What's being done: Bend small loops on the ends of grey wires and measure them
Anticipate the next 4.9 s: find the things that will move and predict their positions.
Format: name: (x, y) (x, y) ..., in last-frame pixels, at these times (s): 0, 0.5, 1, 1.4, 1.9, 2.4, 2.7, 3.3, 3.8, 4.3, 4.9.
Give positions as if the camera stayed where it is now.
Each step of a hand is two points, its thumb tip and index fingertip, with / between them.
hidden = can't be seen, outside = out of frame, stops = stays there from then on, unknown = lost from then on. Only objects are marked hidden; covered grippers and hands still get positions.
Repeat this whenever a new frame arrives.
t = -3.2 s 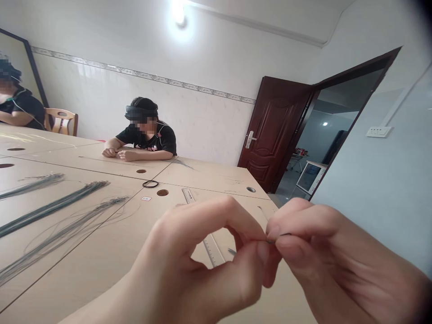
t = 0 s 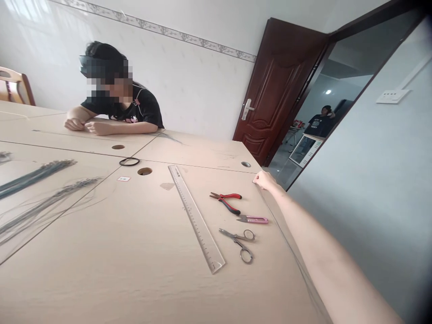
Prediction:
right hand: (254, 172)/(254, 169) (232, 179)/(232, 175) (176, 222)/(178, 218) (180, 221)/(178, 220) stops

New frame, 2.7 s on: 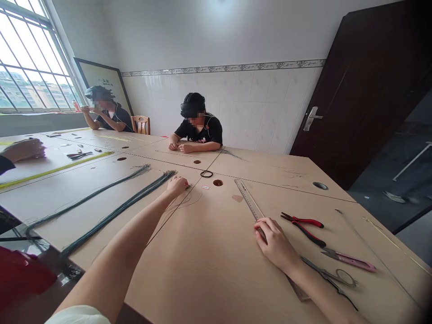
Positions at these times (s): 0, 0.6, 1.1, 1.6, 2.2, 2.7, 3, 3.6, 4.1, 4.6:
thin grey wire: hidden hidden hidden hidden (183, 174) (182, 153) (183, 136) (185, 51) outside (269, 219)
left hand: (188, 185)/(187, 182) (187, 183)/(185, 180) (186, 184)/(184, 181) (187, 184)/(185, 181) (185, 173)/(183, 172) (183, 153)/(182, 153) (184, 133)/(183, 134) (183, 48)/(185, 50) (236, 7)/(242, 6) (272, 212)/(271, 218)
right hand: (259, 231)/(254, 231) (259, 230)/(254, 230) (259, 231)/(255, 231) (259, 231)/(254, 230) (260, 231)/(255, 231) (256, 230)/(255, 230) (254, 230)/(255, 229) (254, 230)/(254, 227) (254, 231)/(253, 226) (276, 218)/(272, 217)

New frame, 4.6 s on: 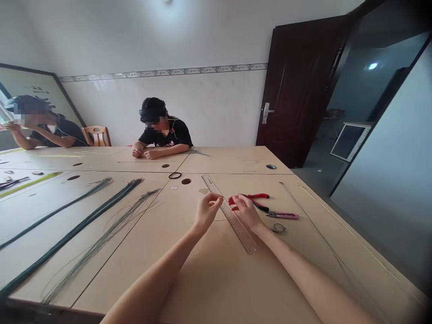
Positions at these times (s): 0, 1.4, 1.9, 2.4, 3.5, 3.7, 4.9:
thin grey wire: (221, 200) (237, 212) (237, 214) (238, 218) (225, 206) (231, 209) (237, 214)
red-handled pliers: (257, 200) (257, 200) (257, 200) (257, 200) (256, 201) (255, 214) (251, 217)
left hand: (223, 193)/(223, 199) (239, 213)/(237, 223) (240, 216)/(239, 224) (238, 218)/(236, 227) (226, 205)/(229, 214) (231, 209)/(232, 218) (237, 215)/(238, 224)
right hand: (228, 198)/(226, 198) (240, 211)/(237, 215) (241, 213)/(240, 218) (242, 218)/(241, 222) (255, 203)/(248, 202) (252, 216)/(250, 215) (252, 214)/(248, 215)

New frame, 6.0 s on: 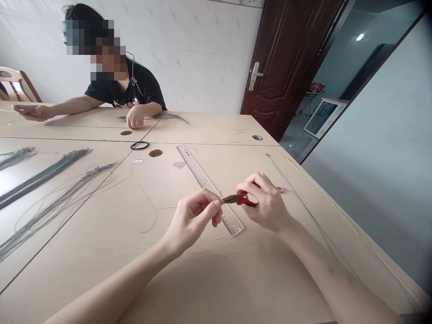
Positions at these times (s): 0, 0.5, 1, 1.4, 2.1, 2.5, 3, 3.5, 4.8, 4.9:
thin grey wire: (221, 200) (221, 199) (225, 183) (214, 193) hidden hidden (222, 183) (216, 191) (208, 192) (211, 193)
red-handled pliers: (240, 198) (240, 198) (241, 197) (231, 205) (258, 175) (260, 178) (239, 193) (235, 197) (232, 175) (232, 175)
left hand: (219, 200)/(218, 212) (221, 201)/(218, 214) (212, 213)/(211, 226) (214, 238)/(223, 253) (263, 321)/outside unknown
right hand: (241, 195)/(237, 197) (243, 194)/(237, 196) (238, 202)/(239, 207) (231, 213)/(235, 216) (252, 180)/(256, 190) (254, 181)/(257, 185) (241, 196)/(241, 197) (235, 200)/(237, 203) (211, 188)/(209, 192) (213, 190)/(211, 193)

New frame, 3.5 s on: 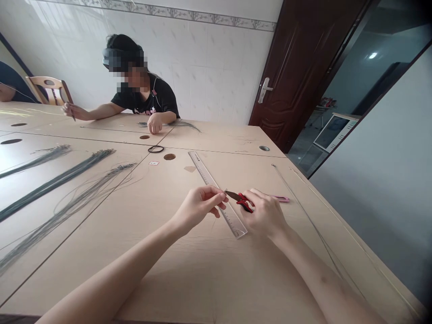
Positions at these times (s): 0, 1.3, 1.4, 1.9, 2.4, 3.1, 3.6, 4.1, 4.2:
thin grey wire: (225, 193) (217, 194) (219, 195) (220, 199) (210, 192) (203, 187) (205, 187) (209, 186) (212, 189)
red-handled pliers: (241, 201) (238, 182) stops
clear plastic ruler: (213, 188) (213, 188) (213, 188) (213, 188) (216, 194) (226, 254) (257, 225) (307, 180) (320, 168)
left hand: (228, 194)/(227, 204) (219, 196)/(217, 203) (221, 197)/(219, 206) (220, 200)/(220, 208) (211, 189)/(210, 194) (204, 182)/(204, 186) (206, 183)/(206, 188) (209, 185)/(209, 191) (212, 189)/(212, 196)
right hand: (240, 204)/(242, 207) (220, 191)/(217, 194) (222, 192)/(219, 196) (224, 194)/(223, 202) (228, 198)/(222, 200) (259, 300)/outside unknown

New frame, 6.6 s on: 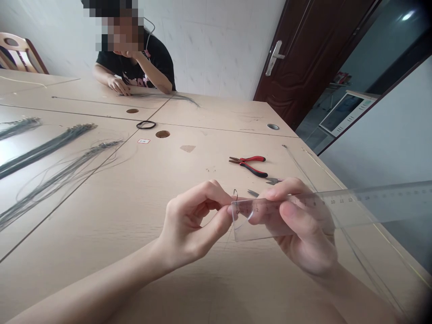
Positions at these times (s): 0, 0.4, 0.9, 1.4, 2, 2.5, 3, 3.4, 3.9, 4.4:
right hand: (281, 201)/(273, 201) (284, 203)/(276, 202) (286, 205)/(279, 205) (285, 204)/(278, 203) (284, 204)/(278, 204) (285, 206)/(278, 205) stops

